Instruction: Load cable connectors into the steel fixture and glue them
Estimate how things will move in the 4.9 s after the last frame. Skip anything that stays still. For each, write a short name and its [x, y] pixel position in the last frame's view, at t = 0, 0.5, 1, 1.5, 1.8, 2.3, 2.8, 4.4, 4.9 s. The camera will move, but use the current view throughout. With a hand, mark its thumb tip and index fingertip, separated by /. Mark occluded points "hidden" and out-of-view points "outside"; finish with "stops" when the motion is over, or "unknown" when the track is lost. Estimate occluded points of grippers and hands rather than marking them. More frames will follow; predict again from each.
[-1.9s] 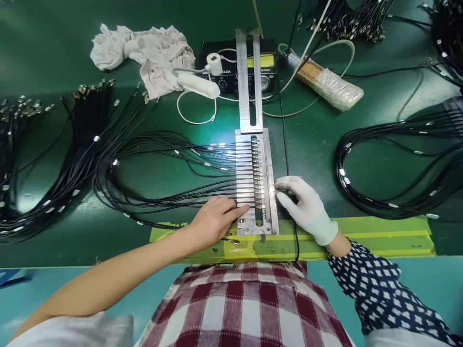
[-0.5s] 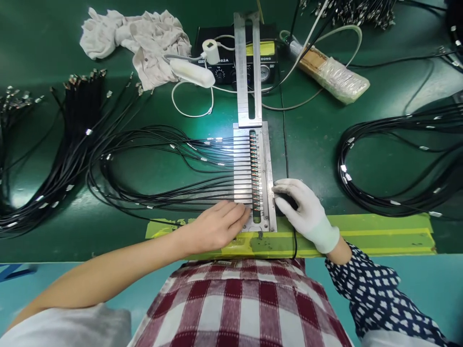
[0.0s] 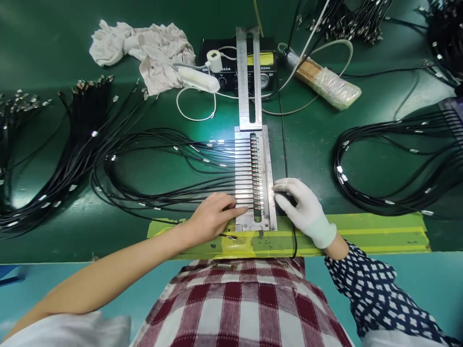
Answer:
black cable with metal connector: [152, 219] [144, 221] [114, 214] [153, 213] [153, 211] [154, 210] hidden hidden hidden
left hand: [231, 210]/[247, 209] [220, 226]/[225, 219] [179, 211]/[183, 210] [221, 218]/[238, 213] [225, 220]/[239, 214] [226, 220]/[240, 213] [240, 232]/[246, 218] unknown
right hand: [277, 194]/[273, 192] [276, 199]/[273, 194] [276, 198]/[273, 194] [277, 197]/[273, 193] [277, 197]/[273, 192] [276, 196]/[273, 192] [278, 187]/[274, 181] [279, 126]/[279, 108] unknown

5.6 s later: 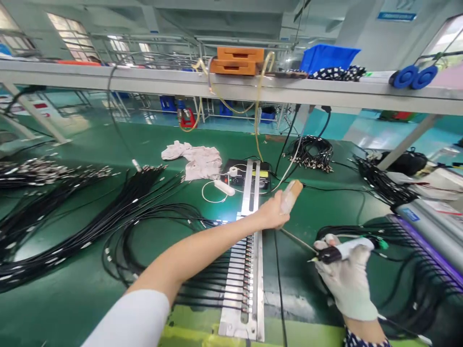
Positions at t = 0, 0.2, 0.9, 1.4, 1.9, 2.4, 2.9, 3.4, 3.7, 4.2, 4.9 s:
glue syringe with green cap: [350, 249] [335, 247] [285, 209] [280, 224] [277, 224] [277, 223] [278, 223] [279, 223] [279, 223] [278, 222] [281, 225]
tape-wrapped cardboard sleeve: [291, 198] [286, 196] [280, 191] stops
left hand: [288, 217]/[282, 195] [294, 214]/[285, 197] [239, 216]/[238, 213] [240, 217]/[238, 218] stops
right hand: [364, 242]/[333, 243] [333, 245]/[315, 255] [275, 205]/[276, 209] [263, 227]/[263, 223] [260, 227]/[260, 223] [260, 227]/[260, 223] [261, 227]/[260, 224] [261, 228]/[260, 224] [261, 227]/[260, 224] [261, 227]/[260, 223] [264, 230]/[263, 225]

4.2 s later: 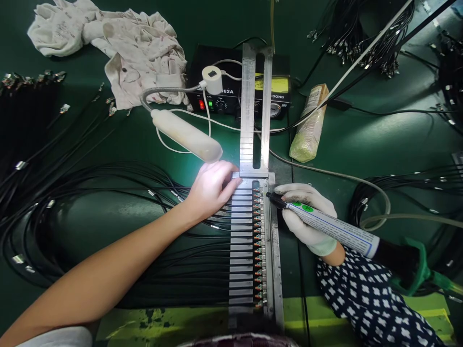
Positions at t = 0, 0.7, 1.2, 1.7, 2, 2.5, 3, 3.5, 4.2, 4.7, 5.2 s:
glue syringe with green cap: [349, 234] [367, 253] [349, 245] [351, 245] [351, 244] [356, 251] [351, 255] [354, 257] [355, 256] [351, 253] [356, 273]
right hand: [282, 206]/[282, 202] [289, 214]/[290, 208] [282, 213]/[283, 208] [283, 215]/[284, 210] [284, 214]/[284, 210] [286, 215]/[288, 210] [282, 221]/[284, 215] [284, 224]/[285, 218] [284, 223]/[285, 218] [282, 220]/[284, 213] [283, 232]/[285, 226]

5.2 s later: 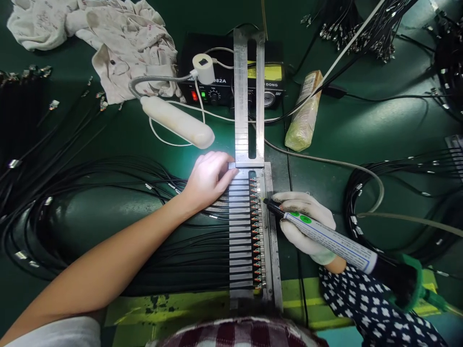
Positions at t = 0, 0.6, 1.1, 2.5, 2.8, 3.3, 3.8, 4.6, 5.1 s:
glue syringe with green cap: [348, 250] [349, 247] [349, 248] [351, 259] [352, 261] [354, 259] [352, 257] [354, 269] [355, 269]
right hand: [280, 218]/[281, 211] [280, 217]/[281, 211] [280, 218]/[281, 210] [281, 227]/[282, 219] [280, 228]/[282, 220] [282, 228]/[283, 218] [282, 225]/[284, 216] [280, 236]/[282, 225] [282, 237]/[283, 226]

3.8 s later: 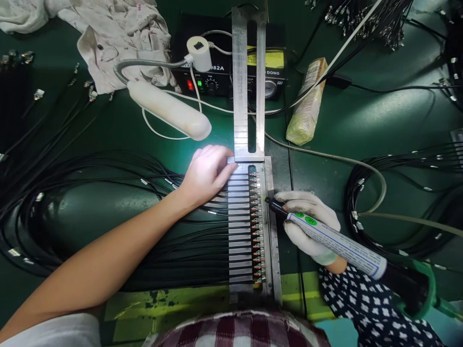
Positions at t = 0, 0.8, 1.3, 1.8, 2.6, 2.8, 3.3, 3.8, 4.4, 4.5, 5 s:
glue syringe with green cap: [355, 254] [356, 266] [358, 266] [355, 263] [358, 274] [360, 276] [358, 273] [362, 291] [361, 286] stops
right hand: [282, 221]/[285, 212] [281, 232]/[282, 221] [282, 233]/[284, 221] [283, 229]/[284, 219] [282, 239]/[284, 229] [283, 241]/[284, 230] [281, 237]/[283, 226] [285, 249]/[286, 237] stops

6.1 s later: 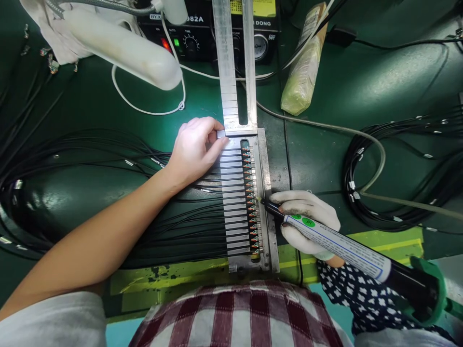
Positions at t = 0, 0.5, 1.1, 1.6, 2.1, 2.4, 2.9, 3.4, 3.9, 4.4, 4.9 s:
glue syringe with green cap: [358, 255] [361, 257] [358, 255] [359, 267] [362, 268] [362, 268] [367, 277] [362, 280] stops
right hand: [278, 226]/[279, 212] [280, 229]/[280, 214] [279, 225]/[280, 210] [280, 234]/[280, 220] [280, 235]/[281, 222] [279, 235]/[281, 221] [284, 239]/[285, 224] [280, 241]/[281, 229] stops

